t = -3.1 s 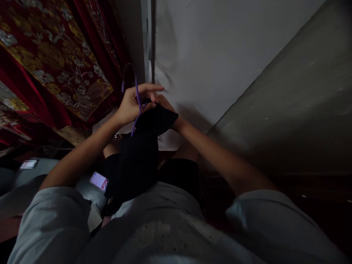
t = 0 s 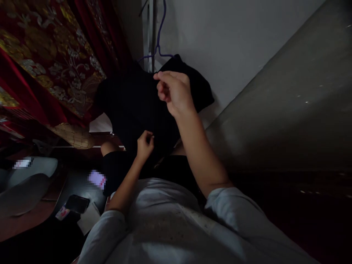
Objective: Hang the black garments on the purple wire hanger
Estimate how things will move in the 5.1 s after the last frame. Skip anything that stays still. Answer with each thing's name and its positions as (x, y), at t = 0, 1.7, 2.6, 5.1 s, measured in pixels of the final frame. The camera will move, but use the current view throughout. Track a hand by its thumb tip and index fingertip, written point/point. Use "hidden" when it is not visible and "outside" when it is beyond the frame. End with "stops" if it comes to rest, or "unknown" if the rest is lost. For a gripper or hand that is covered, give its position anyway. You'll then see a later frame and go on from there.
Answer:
black garment: (146, 110) (148, 143) (153, 130) (166, 103)
left hand: (153, 136)/(153, 134) (152, 115)/(152, 116) (129, 121)/(124, 124) (127, 64)/(125, 61)
right hand: (160, 62)/(158, 77) (147, 134)/(146, 125) (179, 93)/(182, 92) (211, 68)/(212, 74)

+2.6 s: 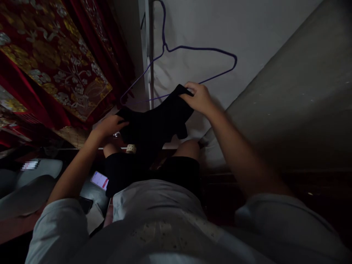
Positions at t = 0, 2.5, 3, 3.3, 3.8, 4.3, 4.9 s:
black garment: (153, 132) (165, 105) (167, 104) (145, 134) (136, 142) (146, 108) (152, 107)
purple wire hanger: (166, 62) (153, 55) (152, 48) (126, 78) (108, 111) (131, 56) (147, 61)
left hand: (129, 123)/(125, 127) (125, 70)/(123, 66) (131, 63)/(144, 73) (127, 84)/(136, 85) (103, 116)/(106, 118) (124, 108)/(126, 98) (150, 133)/(148, 135)
right hand: (178, 95)/(181, 94) (206, 70)/(208, 76) (193, 101)/(186, 92) (148, 172)/(142, 149) (162, 115)/(163, 117) (196, 44)/(188, 55) (210, 72)/(205, 75)

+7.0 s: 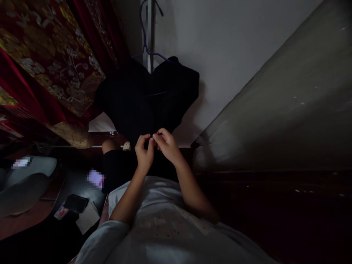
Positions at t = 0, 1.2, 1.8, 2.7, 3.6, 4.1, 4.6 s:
black garment: (144, 106) (143, 101) (141, 103) (161, 102) (154, 138) (160, 146) (149, 131)
left hand: (152, 138)/(153, 138) (148, 106)/(147, 98) (142, 54)/(141, 64) (122, 123)/(122, 124) (160, 125)/(160, 126) (155, 140)/(151, 154) (129, 137)/(121, 139)
right hand: (152, 135)/(155, 138) (153, 68)/(157, 81) (145, 85)/(148, 90) (160, 116)/(163, 122) (151, 139)/(151, 133) (168, 122)/(178, 125) (162, 84)/(164, 90)

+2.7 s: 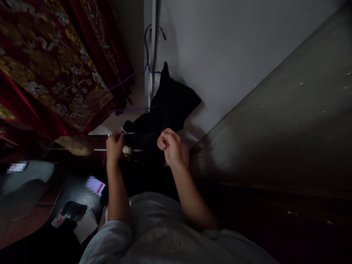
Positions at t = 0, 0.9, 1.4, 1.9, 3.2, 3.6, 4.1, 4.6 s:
black garment: (162, 117) (156, 156) (161, 164) (150, 143) (156, 120) (167, 120) (181, 119) (156, 118)
purple wire hanger: (147, 82) (147, 82) (147, 82) (147, 82) (150, 74) (147, 71) (150, 72) (144, 72)
left hand: (123, 134)/(124, 135) (162, 145)/(161, 145) (157, 158)/(152, 169) (130, 149)/(121, 150) (127, 90)/(130, 89) (128, 84)/(127, 84) (138, 89)/(142, 86) (124, 86)/(123, 82)
right hand: (162, 134)/(164, 139) (153, 155)/(153, 148) (169, 141)/(179, 145) (163, 99)/(165, 104) (201, 87)/(202, 82) (203, 69)/(192, 89) unknown

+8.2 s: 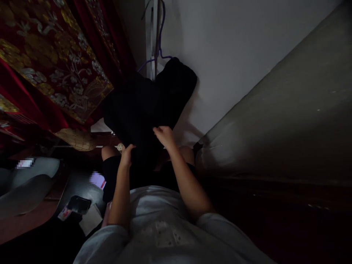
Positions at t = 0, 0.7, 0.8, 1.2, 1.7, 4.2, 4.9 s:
black garment: (146, 110) (143, 110) (144, 111) (141, 113) (149, 108) (163, 107) (147, 143)
left hand: (133, 143)/(131, 141) (131, 148)/(128, 147) (132, 148)/(129, 146) (127, 146)/(117, 141) (154, 141)/(155, 140) (116, 118)/(120, 115) (157, 118)/(153, 119)
right hand: (152, 128)/(156, 135) (149, 130)/(148, 132) (148, 131)/(148, 131) (155, 135)/(154, 139) (156, 141)/(155, 145) (158, 131)/(158, 135) (150, 134)/(148, 132)

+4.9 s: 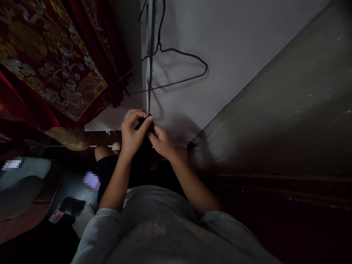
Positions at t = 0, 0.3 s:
black garment: (143, 143) (152, 143)
left hand: (153, 118)/(149, 118) (145, 135)/(142, 139)
right hand: (146, 133)/(144, 131) (157, 105)/(154, 105)

